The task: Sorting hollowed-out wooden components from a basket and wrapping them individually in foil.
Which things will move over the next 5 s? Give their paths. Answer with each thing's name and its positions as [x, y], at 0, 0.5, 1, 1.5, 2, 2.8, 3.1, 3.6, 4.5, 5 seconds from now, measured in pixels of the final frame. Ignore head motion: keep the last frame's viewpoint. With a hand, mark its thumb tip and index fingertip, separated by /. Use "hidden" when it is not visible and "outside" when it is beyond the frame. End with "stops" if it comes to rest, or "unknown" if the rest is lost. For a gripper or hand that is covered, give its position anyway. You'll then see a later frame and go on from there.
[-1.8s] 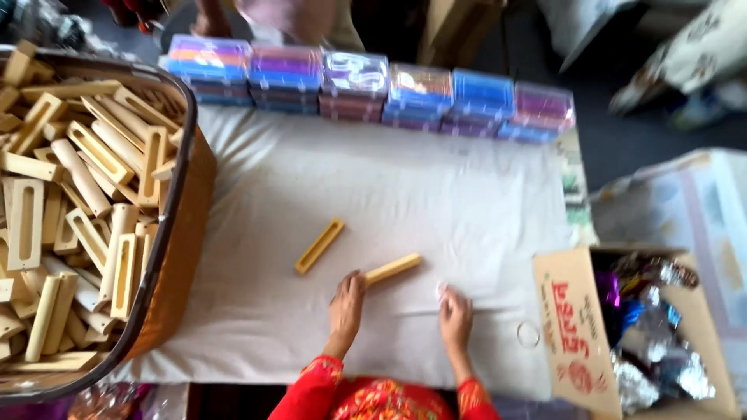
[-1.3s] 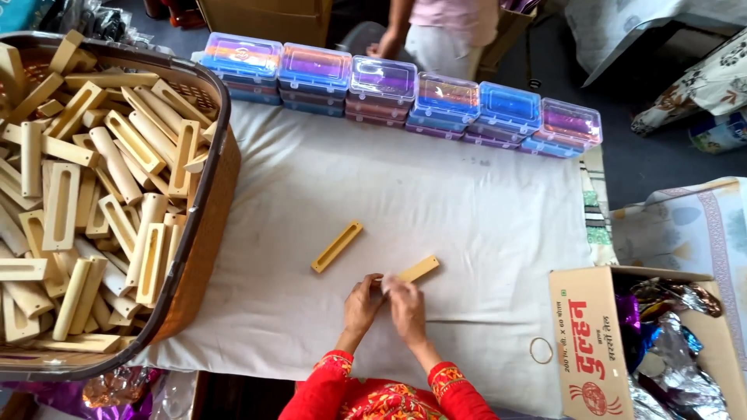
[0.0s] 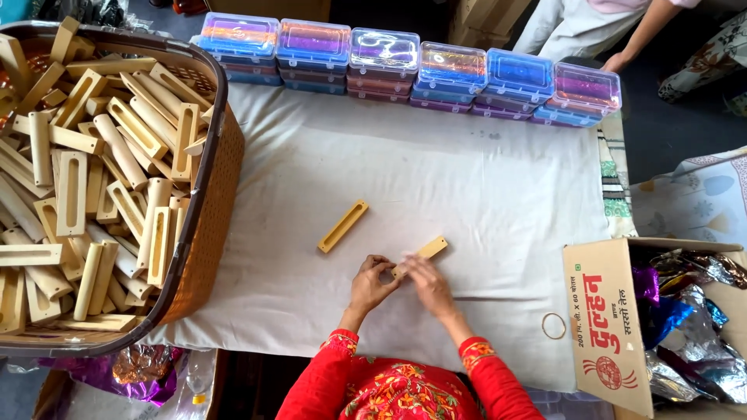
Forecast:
hollowed wooden piece: [423, 255] [420, 262] [408, 259] [412, 256] [416, 249] [419, 270] [428, 264] [424, 272] [472, 262] [501, 256]
small crumpled white cloth: [407, 259] [458, 256] [434, 246] [417, 253] [396, 259] [438, 257] [406, 272] [428, 270] [504, 237] [444, 276]
left hand: [399, 278]/[392, 266] [394, 277]/[391, 266] [388, 274]/[387, 263] [390, 272]/[388, 261] [393, 270]/[388, 261] [404, 287]/[395, 263] [404, 285]/[394, 261] [401, 282]/[392, 262] [303, 291]/[300, 281] [337, 249]/[330, 231]
right hand: [421, 274]/[405, 260] [457, 267]/[457, 252] [440, 261]/[426, 247] [428, 265]/[415, 249] [413, 269]/[399, 253] [438, 271]/[432, 261] [414, 283]/[407, 266] [431, 283]/[428, 267] [497, 247]/[501, 233] [446, 288]/[444, 272]

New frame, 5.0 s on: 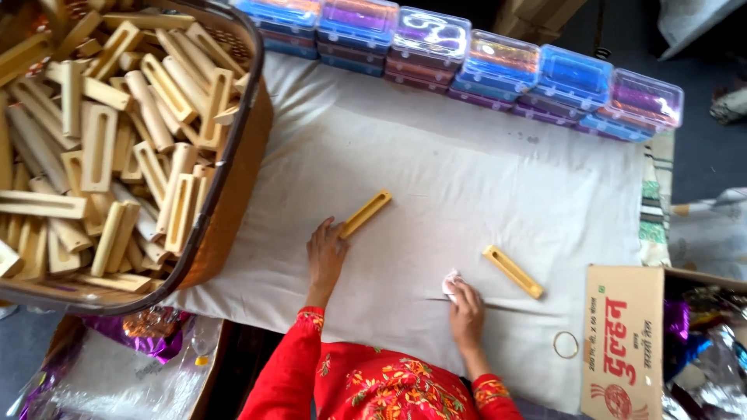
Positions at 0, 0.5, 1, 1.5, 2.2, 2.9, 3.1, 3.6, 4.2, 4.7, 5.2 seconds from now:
hollowed wooden piece: [364, 215] [431, 270] [428, 261] [432, 261] [435, 258] [431, 261] [428, 261] [427, 262] [429, 262] [431, 261] [429, 254]
small crumpled white cloth: [452, 282] [448, 269] [442, 258] [426, 265] [413, 269] [435, 260] [457, 242] [454, 241] [456, 251] [463, 249] [464, 269]
left hand: [345, 244]/[340, 225] [398, 266]/[402, 275] [400, 266]/[405, 271] [401, 268]/[406, 272] [401, 270]/[406, 273] [401, 269]/[406, 272] [400, 269]/[406, 271] [402, 275]/[405, 272] [403, 281]/[400, 270] [403, 281]/[400, 270] [399, 271]/[393, 252]
right hand: [452, 294]/[452, 279] [445, 282]/[447, 264] [448, 272]/[442, 254] [431, 275]/[422, 258] [424, 285]/[412, 266] [444, 273]/[431, 254] [455, 258]/[449, 242] [456, 255]/[448, 237] [459, 268]/[447, 247] [465, 263]/[457, 245] [470, 284]/[466, 266]

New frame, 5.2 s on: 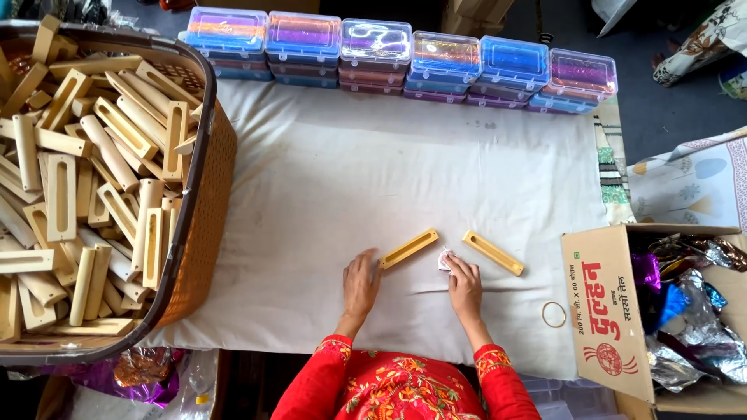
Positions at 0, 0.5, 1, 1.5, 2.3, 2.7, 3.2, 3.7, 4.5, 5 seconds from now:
hollowed wooden piece: [409, 249] [423, 251] [416, 255] [419, 255] [418, 255] [416, 258] [419, 254] [426, 252] [416, 249] [422, 248]
small crumpled white cloth: [446, 259] [406, 267] [437, 244] [432, 250] [429, 247] [434, 241] [423, 245] [404, 268] [425, 241] [402, 262]
left hand: [382, 269]/[373, 252] [395, 271]/[395, 263] [392, 267]/[396, 263] [394, 269]/[397, 263] [393, 268]/[396, 264] [393, 267]/[397, 264] [393, 269]/[398, 264] [394, 271]/[398, 265] [396, 272]/[391, 261] [394, 274]/[390, 263]
right hand: [453, 273]/[447, 256] [414, 275]/[409, 262] [432, 250]/[435, 239] [430, 254]/[432, 243] [430, 258]/[428, 240] [439, 253]/[432, 233] [427, 257]/[422, 241] [403, 272]/[407, 263] [431, 254]/[423, 239] [415, 275]/[400, 260]

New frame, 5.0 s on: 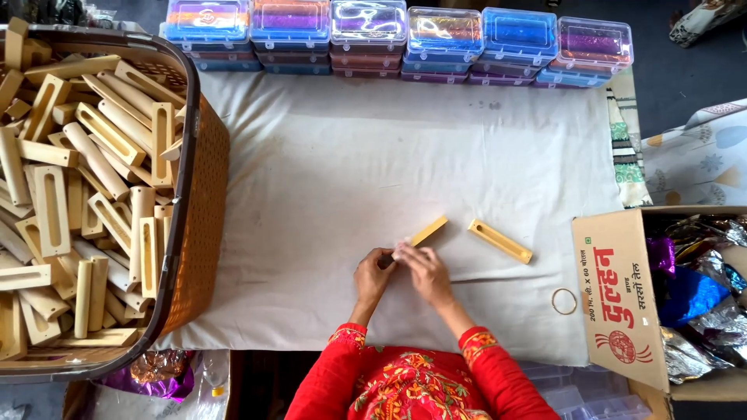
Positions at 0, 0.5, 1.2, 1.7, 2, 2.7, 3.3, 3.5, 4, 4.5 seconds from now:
small crumpled white cloth: [402, 251] [410, 245] [401, 252] [438, 221] [404, 251] [402, 259] [406, 260] [435, 235] [414, 259] [415, 248]
left hand: [395, 262]/[390, 252] [398, 262]/[393, 252] [396, 262]/[391, 252] [398, 261]/[392, 251] [400, 262]/[392, 255] [400, 270]/[388, 256] [403, 274]/[392, 256] [406, 275]/[394, 257] [405, 273]/[394, 257] [401, 261]/[398, 256]
right hand: [415, 263]/[399, 249] [420, 259]/[408, 241] [408, 264]/[398, 248] [443, 234]/[433, 215] [414, 268]/[401, 249] [412, 267]/[399, 255] [418, 275]/[402, 257] [443, 253]/[426, 235] [425, 271]/[407, 258] [426, 259]/[415, 240]

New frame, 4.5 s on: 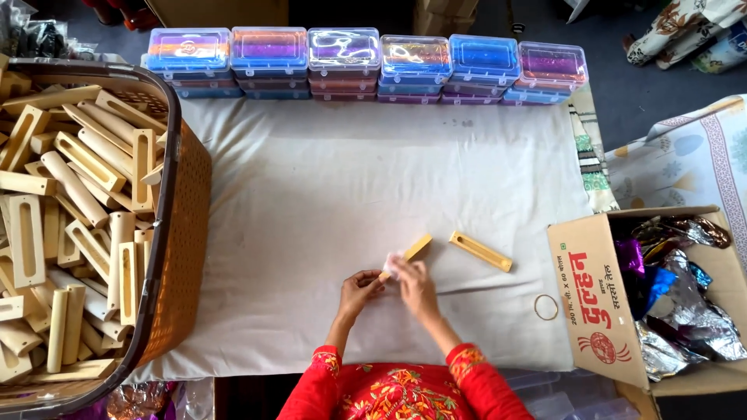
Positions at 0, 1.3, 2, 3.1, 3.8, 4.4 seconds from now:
hollowed wooden piece: [481, 251] [481, 251] [481, 251] [481, 251] [429, 235] [400, 255]
small crumpled white cloth: [394, 262] [381, 274] [385, 269] [497, 227] [500, 238] [500, 238]
left hand: [382, 278]/[380, 273] [371, 272]/[377, 274] [375, 270]/[383, 279] [378, 276]/[370, 264] [387, 271]/[370, 238] [383, 274]/[381, 247]
right hand: [406, 274]/[394, 255] [385, 274]/[387, 266] [401, 278]/[391, 265] [484, 244]/[493, 227] [434, 242]/[444, 222] [417, 263]/[406, 246]

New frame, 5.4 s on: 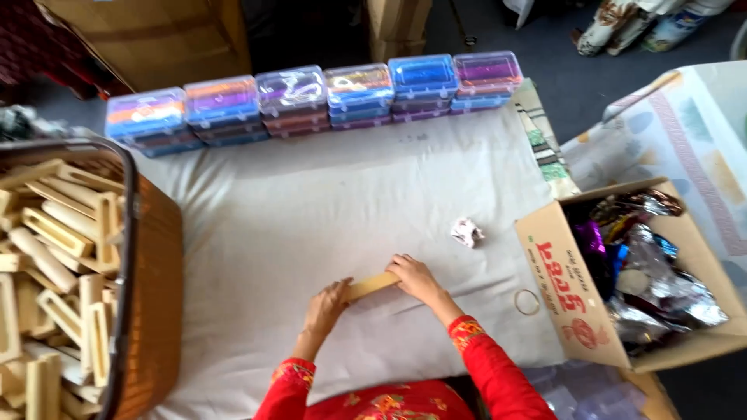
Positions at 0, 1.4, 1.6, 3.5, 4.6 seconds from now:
hollowed wooden piece: [371, 283] [351, 287] stops
silver and pink foil sheet: hidden [713, 317] [713, 317] [713, 317] outside
right hand: [396, 285]/[386, 270] [389, 297]/[389, 259] [390, 311]/[419, 273] [643, 284]/[657, 279] [679, 278]/[680, 274]

